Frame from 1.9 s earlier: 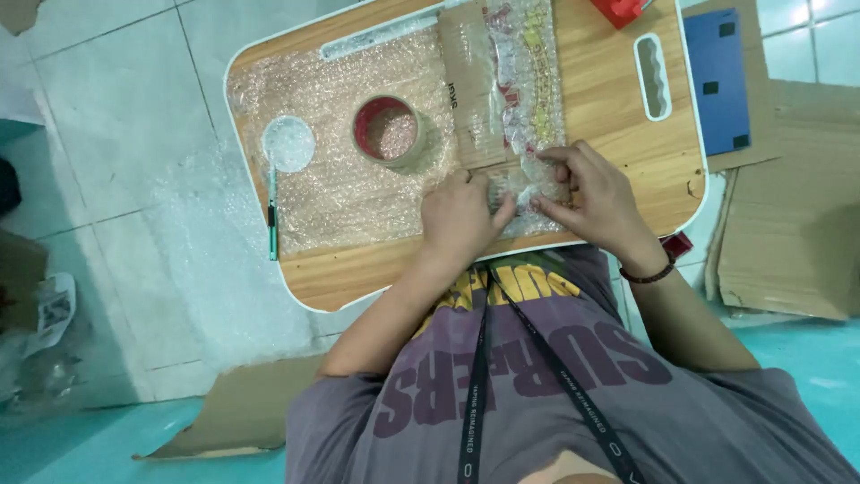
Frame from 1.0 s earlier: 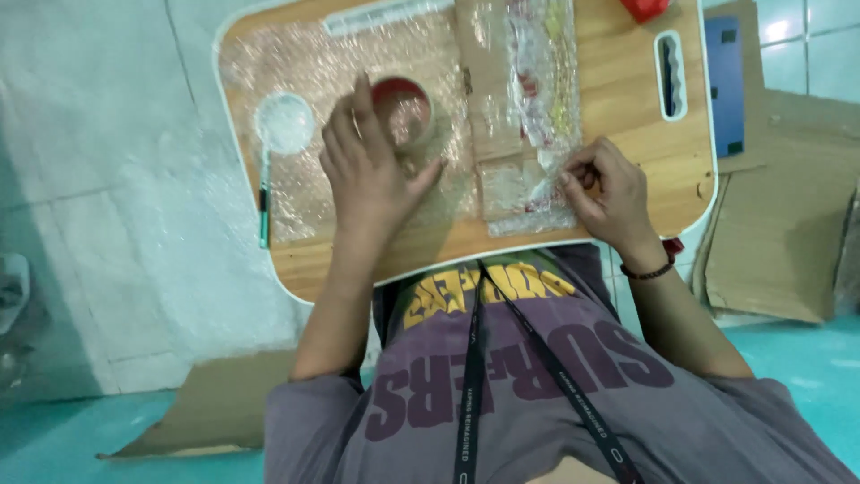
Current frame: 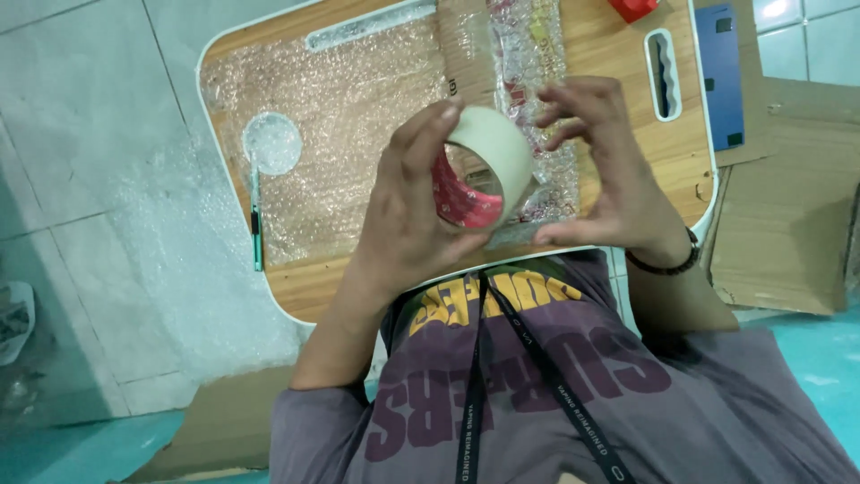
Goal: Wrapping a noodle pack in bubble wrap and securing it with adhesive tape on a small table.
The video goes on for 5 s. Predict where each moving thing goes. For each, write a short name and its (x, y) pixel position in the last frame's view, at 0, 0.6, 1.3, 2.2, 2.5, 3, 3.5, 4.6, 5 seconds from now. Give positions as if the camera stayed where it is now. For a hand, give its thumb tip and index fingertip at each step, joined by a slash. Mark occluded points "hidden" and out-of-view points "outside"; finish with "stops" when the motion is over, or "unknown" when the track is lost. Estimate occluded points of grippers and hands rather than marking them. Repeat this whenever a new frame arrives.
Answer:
roll of clear packing tape with red core: (481, 168) (528, 167) (508, 173) (527, 221) (523, 215) (534, 224) (525, 229) (499, 171) (502, 173)
left hand: (508, 211)/(452, 115) (520, 249)/(434, 131) (512, 215)/(488, 146) (517, 246)/(508, 168) (522, 251)/(506, 180) (515, 249)/(524, 192) (513, 262)/(518, 197) (508, 211)/(475, 167) (501, 213)/(467, 180)
right hand: (527, 239)/(545, 86) (524, 236)/(566, 180) (508, 227)/(518, 159) (525, 212)/(541, 131) (543, 194)/(525, 162) (539, 218)/(544, 181) (578, 211)/(524, 171) (496, 214)/(498, 203) (497, 214)/(500, 205)

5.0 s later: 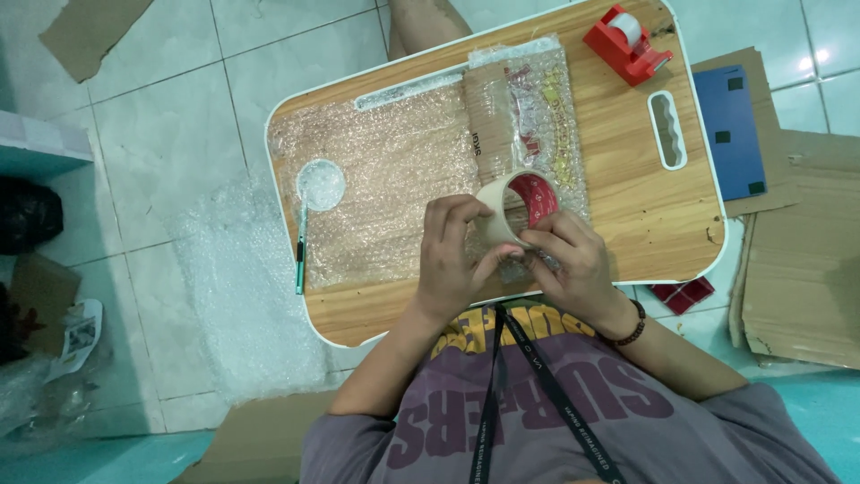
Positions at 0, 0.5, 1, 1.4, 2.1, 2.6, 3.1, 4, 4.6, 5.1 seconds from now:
roll of clear packing tape with red core: (519, 207) (517, 211) (519, 210) (517, 207) (520, 207) (525, 206) (528, 197) (512, 182) (513, 188) (506, 190)
left hand: (520, 244)/(489, 214) (522, 245)/(490, 211) (525, 245)/(493, 205) (526, 244)/(489, 210) (527, 243)/(495, 198) (531, 246)/(498, 215) (534, 240)/(503, 205) (528, 230)/(489, 204) (530, 228)/(490, 195) (528, 227)/(484, 193)
right hand: (517, 246)/(520, 238) (515, 248)/(518, 240) (515, 247)/(519, 238) (517, 249)/(519, 238) (517, 248)/(518, 237) (526, 248)/(522, 236) (525, 237)/(525, 229) (523, 224)/(522, 213) stops

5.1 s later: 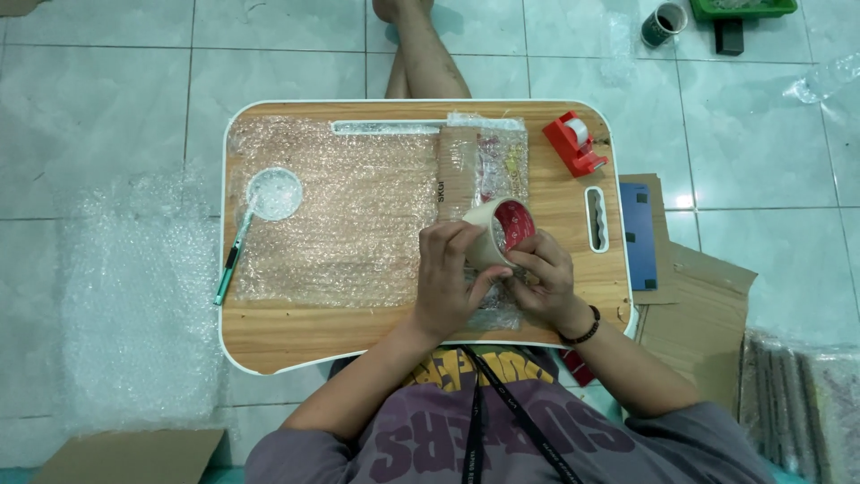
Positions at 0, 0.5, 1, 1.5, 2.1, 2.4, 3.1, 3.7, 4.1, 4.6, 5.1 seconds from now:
left hand: (514, 267)/(486, 229) (495, 263)/(485, 239) (478, 256)/(474, 252) (469, 256)/(469, 252) (474, 251)/(471, 247) (468, 258)/(465, 249) (466, 251)/(468, 243) (470, 250)/(470, 242) (471, 243)/(469, 240) (466, 246)/(466, 243) (491, 252)/(481, 234)

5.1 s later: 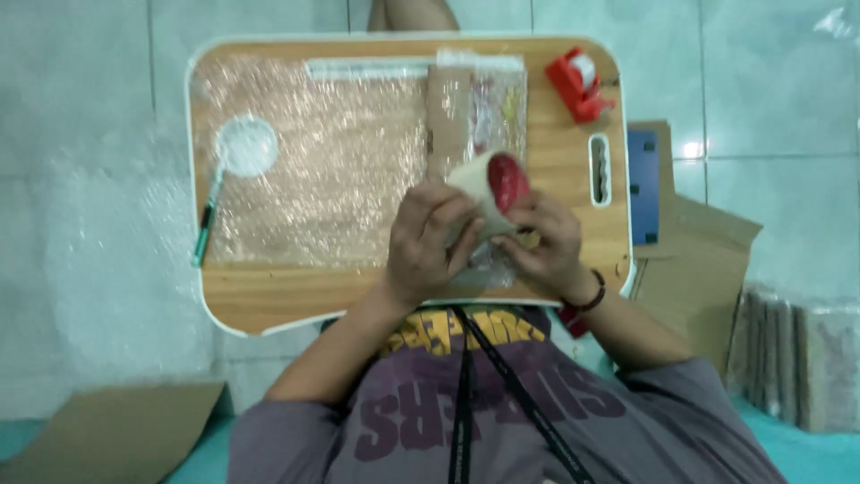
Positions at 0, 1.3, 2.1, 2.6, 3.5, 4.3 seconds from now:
roll of clear packing tape with red core: (489, 192) (553, 189) (659, 158) (671, 163) (665, 179) (662, 174)
left hand: (485, 221)/(475, 201) (574, 249)/(514, 183) (633, 216)/(618, 118) (643, 228)/(626, 137) (640, 241)/(615, 154) (640, 238)/(608, 147)
right hand: (485, 239)/(499, 218) (531, 245)/(535, 242) (645, 91)/(675, 55) (645, 107)/(687, 78) (645, 122)/(670, 91) (657, 117)/(673, 86)

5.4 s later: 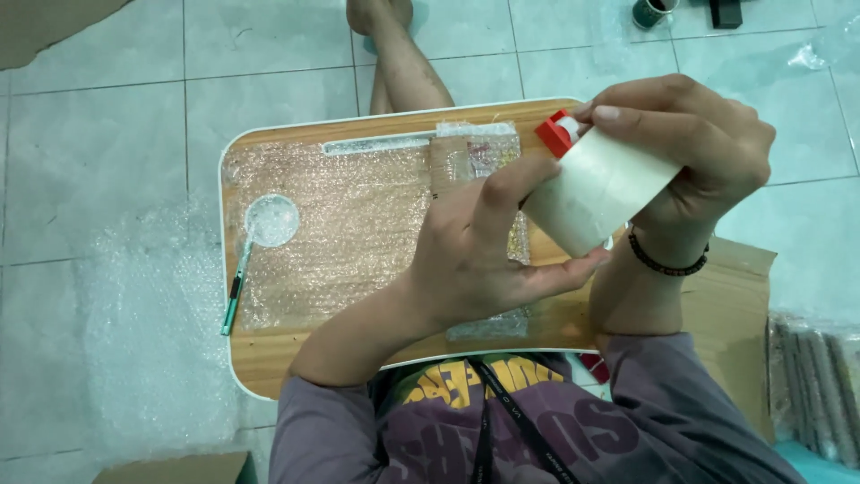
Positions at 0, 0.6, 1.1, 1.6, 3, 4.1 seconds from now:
roll of clear packing tape with red core: (601, 187) (602, 182) (603, 181) (570, 173) (577, 162) (576, 157)
left hand: (597, 247)/(547, 164) (598, 239)/(551, 150) (549, 186)/(550, 165) (511, 160)/(517, 155) (529, 161)/(532, 126) (524, 158)/(520, 136)
right hand: (586, 138)/(594, 121) (591, 129)/(602, 115) (584, 125)/(586, 122) (558, 124)/(555, 116) (555, 114)/(565, 101) (558, 104)/(563, 94)

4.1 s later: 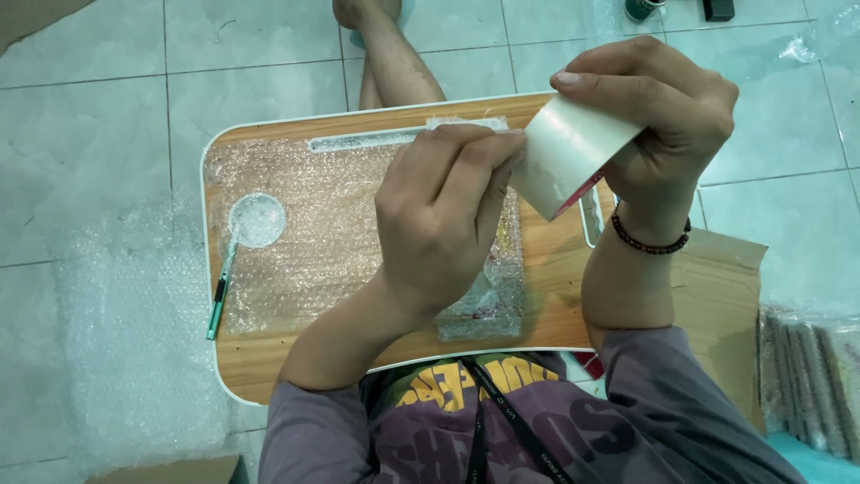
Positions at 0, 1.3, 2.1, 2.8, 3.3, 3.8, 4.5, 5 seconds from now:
roll of clear packing tape with red core: (572, 153) (565, 144) (565, 149) (548, 166) (530, 169) (506, 153) (511, 162) (499, 161)
left hand: (519, 154)/(514, 132) (526, 164)/(533, 134) (555, 192)/(547, 199) (527, 173)/(509, 178) (511, 150)/(512, 137) (460, 116)/(457, 117) (474, 129)/(470, 116) (465, 120)/(463, 111)
right hand: (554, 98)/(559, 87) (548, 91)/(554, 75) (537, 103)/(543, 82) (568, 142)/(517, 111) (530, 130)/(501, 90) (466, 232)/(498, 175) (465, 207)/(499, 81) (466, 211)/(470, 96)

